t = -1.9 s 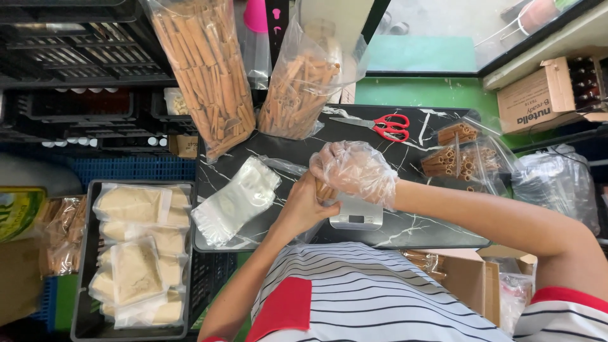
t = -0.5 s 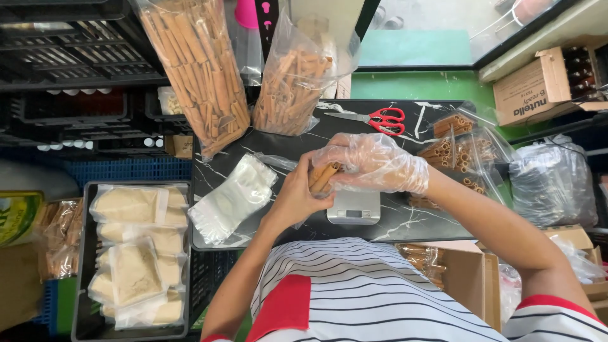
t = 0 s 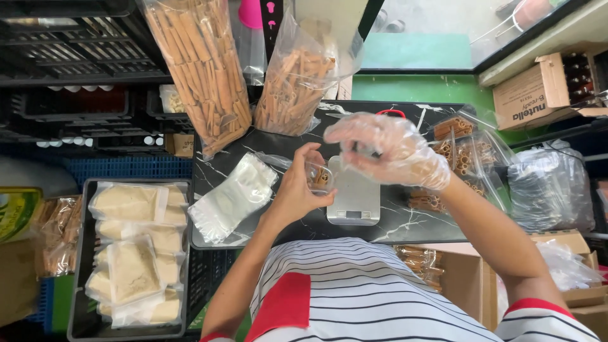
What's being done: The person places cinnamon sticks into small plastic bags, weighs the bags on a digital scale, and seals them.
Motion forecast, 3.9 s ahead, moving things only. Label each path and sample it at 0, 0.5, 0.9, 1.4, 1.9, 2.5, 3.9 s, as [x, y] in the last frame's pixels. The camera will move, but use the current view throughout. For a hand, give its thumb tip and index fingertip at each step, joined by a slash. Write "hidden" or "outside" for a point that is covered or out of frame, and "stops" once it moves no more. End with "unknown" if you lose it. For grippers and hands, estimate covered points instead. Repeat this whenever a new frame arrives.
small clear bag of cinnamon sticks: [320, 178] [353, 185] [363, 169] [369, 170] [376, 183] [379, 195] [360, 203]
left hand: [334, 197]/[317, 149] [375, 213]/[342, 153] [358, 194]/[355, 166] [368, 195]/[363, 167] [365, 198]/[361, 175] [376, 227]/[373, 189] [343, 219]/[343, 180]
right hand: [345, 158]/[325, 142] [332, 193]/[341, 152] [354, 184]/[384, 151] [389, 176]/[400, 159] [394, 189]/[396, 185] [411, 182]/[411, 188] [386, 220]/[378, 213]

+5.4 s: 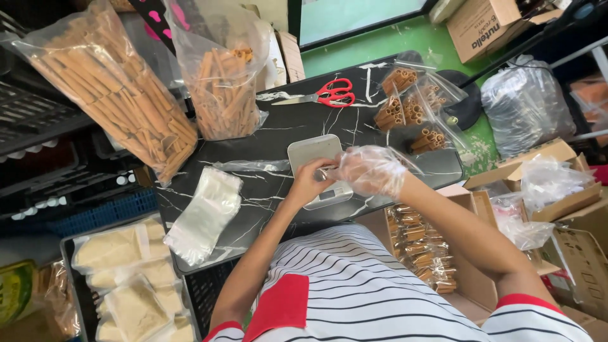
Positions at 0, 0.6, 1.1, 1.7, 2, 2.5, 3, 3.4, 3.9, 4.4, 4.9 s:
small clear bag of cinnamon sticks: [331, 175] [331, 173] [331, 173] [331, 173] [331, 173] [333, 171] [343, 205] [340, 206] [333, 209] [331, 199] [306, 171]
single cinnamon stick: hidden hidden hidden [337, 61] [376, 146] [359, 149] [348, 184] [343, 190] [344, 199] [339, 193] [312, 178]
left hand: [336, 179]/[338, 162] [320, 190]/[305, 152] [249, 243]/[227, 231] [284, 206]/[279, 191] [321, 205]/[294, 169] [349, 186]/[324, 146] [364, 204]/[352, 166] [335, 229]/[339, 200] [329, 251]/[333, 199] [323, 236]/[324, 190] [276, 163]/[264, 154]
right hand: [346, 169]/[341, 171] [269, 52]/[260, 53] [194, 74]/[219, 62] [350, 71]/[339, 56] [385, 145]/[383, 141] [361, 151]/[362, 145] [352, 165]/[351, 169] [343, 167]/[346, 176] [344, 177]/[341, 173] [342, 175]/[347, 185] [333, 180]/[321, 175]

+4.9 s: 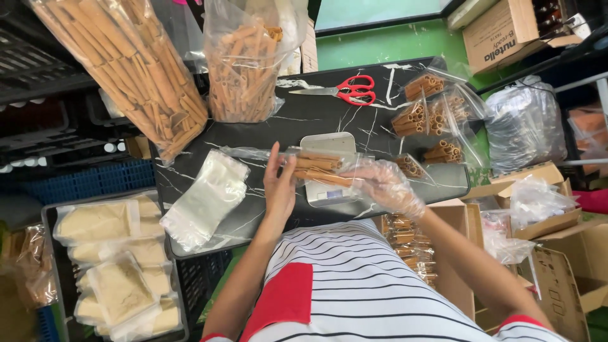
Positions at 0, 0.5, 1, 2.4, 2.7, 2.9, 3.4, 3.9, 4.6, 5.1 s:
small clear bag of cinnamon sticks: [321, 169] [316, 158] [319, 143] [319, 141] [314, 143] [321, 141] [319, 144] [332, 169] [349, 169] [349, 169]
left hand: [291, 158]/[278, 146] [303, 149]/[293, 140] [340, 159]/[319, 137] [336, 152]/[329, 138] [329, 148]/[326, 141] [339, 150]/[335, 144] [332, 150]/[329, 151] [308, 178]/[294, 158] [291, 181]/[292, 170] [292, 181]/[292, 170]
right hand: [352, 184]/[340, 177] [340, 184]/[340, 174] [332, 184]/[332, 173] [338, 183]/[343, 175] [333, 182]/[335, 173] [333, 177]/[338, 172] [343, 169]/[343, 166] [347, 163]/[341, 168] [395, 166]/[387, 164] [380, 175]/[375, 162]

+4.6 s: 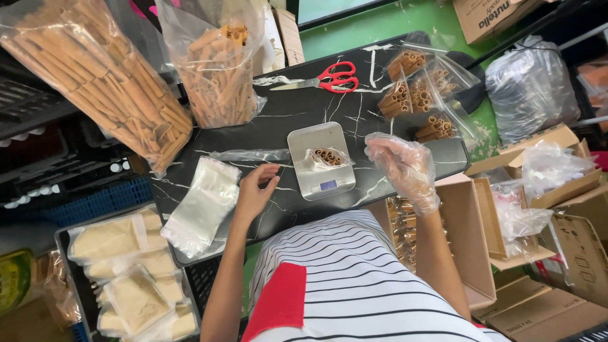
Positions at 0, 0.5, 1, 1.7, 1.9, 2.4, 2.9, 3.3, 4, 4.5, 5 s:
small clear bag of cinnamon sticks: [328, 159] [328, 159] [321, 161] [328, 167] [316, 167] [316, 201] [350, 199] [376, 214] [405, 217] [495, 153] [445, 112]
left hand: [279, 178]/[279, 167] [280, 178]/[279, 167] [319, 163]/[319, 146] [311, 139]/[318, 143] [326, 154]/[321, 151] [305, 188]/[299, 189] [336, 177]/[332, 180] [372, 203]/[375, 202] [387, 207]/[387, 211] [287, 190]/[282, 174] [240, 211]/[214, 193]
right hand: [372, 150]/[364, 149] [361, 161]/[354, 148] [322, 170]/[322, 154] [351, 149]/[348, 152] [330, 168]/[326, 163] [353, 189]/[337, 190] [388, 221]/[378, 183] [403, 210]/[395, 197] [434, 217]/[420, 214] [525, 163]/[512, 161] [461, 118]/[446, 99]

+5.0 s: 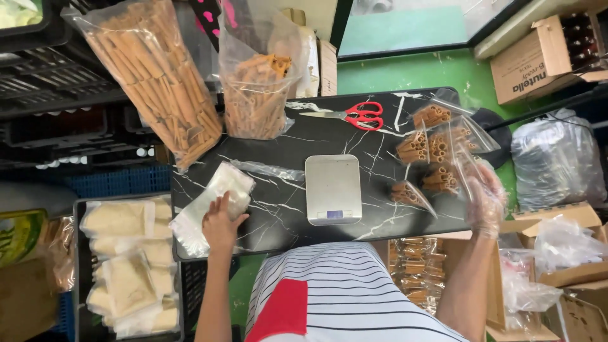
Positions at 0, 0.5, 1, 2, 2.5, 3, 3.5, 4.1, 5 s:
small empty clear zip bag: [217, 204] [278, 188] [335, 196] [295, 182] [302, 180] [291, 172] [290, 173] [303, 144] [307, 170]
left hand: [247, 215]/[227, 193] [270, 184]/[272, 189] [314, 192]/[314, 175] [326, 204]/[323, 199] [332, 207]/[325, 213] [322, 198]/[318, 203] [321, 194]/[311, 202] [333, 191]/[328, 193] [274, 157]/[272, 158]
right hand: [478, 173]/[467, 151] [561, 185]/[571, 167] [355, 166]/[347, 174] [322, 205]/[310, 185] [331, 208]/[315, 189] [319, 189]/[312, 188] [329, 191]/[321, 193] [336, 195]/[328, 189] [338, 211]/[340, 183]

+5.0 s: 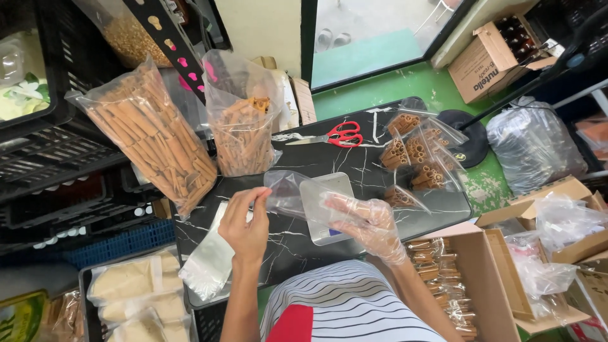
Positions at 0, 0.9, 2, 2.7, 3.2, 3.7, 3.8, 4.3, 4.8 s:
small empty clear zip bag: [299, 195] [300, 203] [269, 223] [273, 207] [269, 168] stops
large open bag of short cinnamon sticks: [242, 128] [242, 128] [242, 128] [247, 132] [254, 127] [254, 126] [255, 127] [250, 129] [245, 128]
left hand: [268, 189]/[266, 190] [268, 194]/[267, 193] [292, 247]/[259, 209] [288, 222]/[274, 195] [286, 176]/[265, 154] [288, 178]/[267, 155] stops
right hand: [333, 226]/[330, 201] [323, 231]/[322, 209] [301, 235]/[287, 216] [244, 129]/[231, 118] [260, 140]/[248, 133] [256, 132]/[243, 122] [252, 130]/[240, 119] [250, 141]/[243, 130] [251, 117]/[249, 107]

